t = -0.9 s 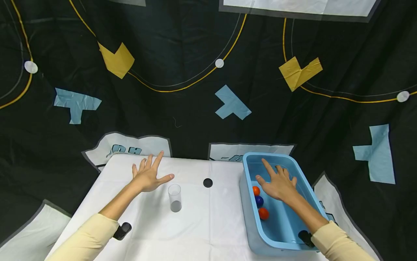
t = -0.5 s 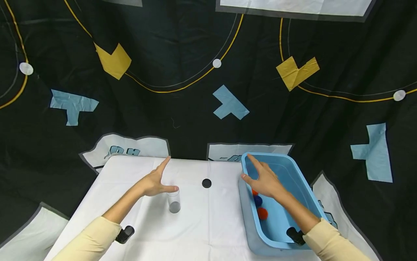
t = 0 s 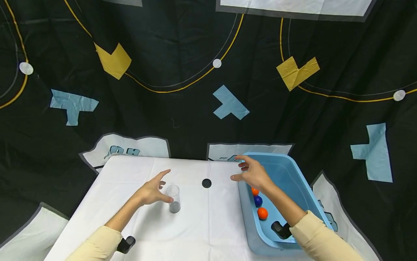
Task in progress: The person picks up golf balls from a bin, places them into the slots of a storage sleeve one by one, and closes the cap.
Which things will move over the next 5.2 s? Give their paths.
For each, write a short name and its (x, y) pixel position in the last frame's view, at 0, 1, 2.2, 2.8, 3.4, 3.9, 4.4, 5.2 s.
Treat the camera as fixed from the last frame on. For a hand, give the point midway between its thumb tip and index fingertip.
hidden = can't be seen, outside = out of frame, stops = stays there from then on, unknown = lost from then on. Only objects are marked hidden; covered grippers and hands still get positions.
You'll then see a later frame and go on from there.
clear plastic tube sleeve: (174, 199) (175, 199) (181, 191) (182, 187) stops
orange golf ball: (262, 214) (262, 214) (262, 214) (262, 214) (262, 214) (262, 214) (262, 213) (267, 199)
left hand: (172, 186) (176, 199) (186, 188) stops
right hand: (235, 168) (223, 175) (257, 168) (264, 188) (265, 204) (261, 207) (262, 210) (267, 194)

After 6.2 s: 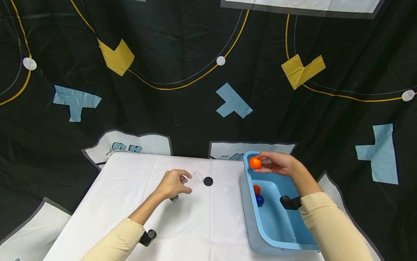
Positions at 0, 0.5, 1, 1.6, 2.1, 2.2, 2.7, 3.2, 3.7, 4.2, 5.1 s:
clear plastic tube sleeve: (186, 186) (193, 186) (195, 186) (195, 185) (194, 187) (194, 187) (192, 186) (188, 187) stops
orange golf ball: (255, 163) (234, 163) (216, 173) (212, 176) (210, 177) (210, 178) (184, 194) (179, 194) stops
left hand: (192, 185) (199, 184) (202, 185) (202, 185) (202, 186) (202, 186) (199, 185) (194, 185) stops
right hand: (258, 157) (235, 157) (217, 168) (212, 171) (210, 173) (210, 173) (215, 169) (233, 159) (253, 162) (263, 181) (262, 193)

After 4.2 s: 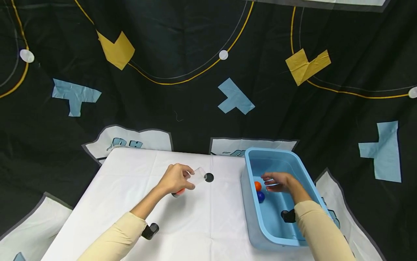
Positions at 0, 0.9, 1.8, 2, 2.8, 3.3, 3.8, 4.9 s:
orange golf ball: (179, 190) (179, 191) (178, 191) (178, 191) (179, 191) (181, 191) (184, 190) (188, 191)
blue golf ball: (261, 196) (261, 196) (261, 198) (261, 198) (265, 183) (265, 171) (254, 161) (216, 171)
left hand: (195, 181) (194, 182) (193, 182) (193, 183) (194, 182) (196, 182) (198, 182) (203, 183)
right hand: (264, 178) (263, 190) (262, 194) (261, 194) (265, 178) (265, 166) (252, 158) (214, 169)

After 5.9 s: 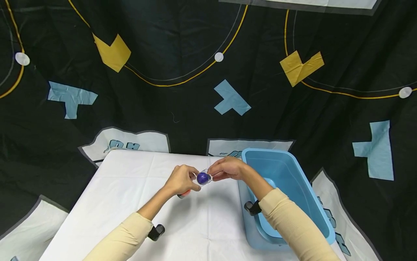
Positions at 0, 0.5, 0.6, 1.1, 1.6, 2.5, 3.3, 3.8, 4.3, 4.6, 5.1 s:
clear plastic tube sleeve: (193, 184) (191, 184) (190, 184) (187, 184) (186, 185) (182, 186) (180, 186) (180, 185) (181, 184) (183, 185) (186, 185)
orange golf ball: (185, 191) (182, 191) (182, 191) (179, 191) (177, 193) (173, 193) (172, 194) (172, 193) (173, 192) (175, 193) (177, 193)
blue golf ball: (203, 178) (192, 182) (191, 181) (189, 182) (187, 183) (183, 184) (181, 185) (182, 183) (182, 183) (184, 183) (187, 183)
orange golf ball: (254, 187) (254, 187) (254, 187) (254, 187) (254, 187) (254, 187) (255, 188) (255, 186) (259, 176) (260, 171) (259, 162)
left hand: (201, 183) (198, 183) (198, 183) (194, 183) (193, 184) (189, 185) (188, 185) (187, 184) (188, 184) (190, 184) (193, 184)
right hand: (209, 172) (224, 160) (229, 157) (251, 156) (258, 174) (259, 184) (256, 185) (257, 183) (263, 172) (264, 167) (261, 157)

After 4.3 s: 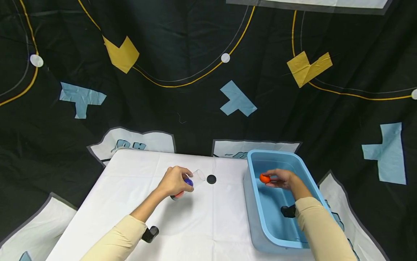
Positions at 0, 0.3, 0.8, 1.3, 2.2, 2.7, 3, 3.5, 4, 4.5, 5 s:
clear plastic tube sleeve: (186, 184) (188, 185) (191, 185) (192, 185) (196, 186) (196, 185) (197, 185) (195, 185) (187, 186) (182, 186) (183, 187)
orange golf ball: (179, 192) (180, 193) (183, 193) (184, 192) (188, 193) (188, 193) (188, 192) (187, 192) (179, 193) (174, 194) (175, 195)
blue golf ball: (188, 183) (189, 183) (192, 183) (194, 183) (197, 184) (198, 184) (198, 183) (196, 184) (188, 183) (184, 184) (184, 185)
orange golf ball: (265, 178) (266, 172) (265, 163) (249, 158) (217, 170) (214, 175) (213, 176) (205, 179) (196, 179) (191, 179) (192, 180)
left hand: (194, 184) (195, 184) (198, 184) (200, 184) (203, 185) (204, 184) (204, 184) (203, 185) (194, 185) (190, 185) (190, 186)
right hand: (269, 174) (270, 169) (267, 158) (249, 155) (216, 167) (212, 171) (211, 172) (213, 170) (213, 162) (214, 166) (215, 178)

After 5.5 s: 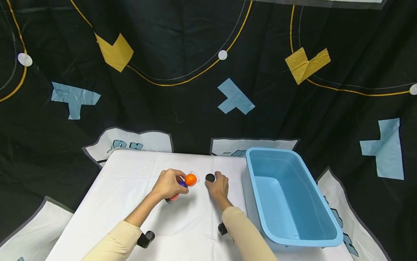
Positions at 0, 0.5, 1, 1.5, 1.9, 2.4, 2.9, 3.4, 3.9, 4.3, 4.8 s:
clear plastic tube sleeve: (181, 186) (179, 185) (181, 186) (183, 186) (184, 185) (187, 186) (191, 186) (194, 185) (195, 187) (196, 187) (199, 189)
orange golf ball: (173, 195) (171, 194) (174, 195) (176, 195) (177, 193) (179, 194) (183, 194) (186, 193) (187, 195) (188, 195) hidden
blue golf ball: (182, 185) (181, 185) (183, 185) (184, 184) (186, 184) (188, 184) (192, 184) (195, 183) (196, 185) (197, 185) (200, 188)
orange golf ball: (190, 180) (188, 179) (191, 179) (192, 178) (194, 178) (196, 179) (200, 179) (202, 178) (204, 181) (204, 180) (206, 184)
black round cap: (210, 178) (210, 178) (209, 176) (207, 165) (209, 172) (213, 175) (214, 174) (211, 175) (211, 177) stops
left hand: (189, 186) (187, 185) (189, 186) (191, 185) (192, 185) (195, 185) (199, 186) (202, 185) (203, 187) (203, 187) (205, 190)
right hand: (212, 177) (211, 179) (209, 176) (208, 166) (209, 174) (212, 177) (211, 175) (207, 176) (207, 175) (208, 174) (211, 180)

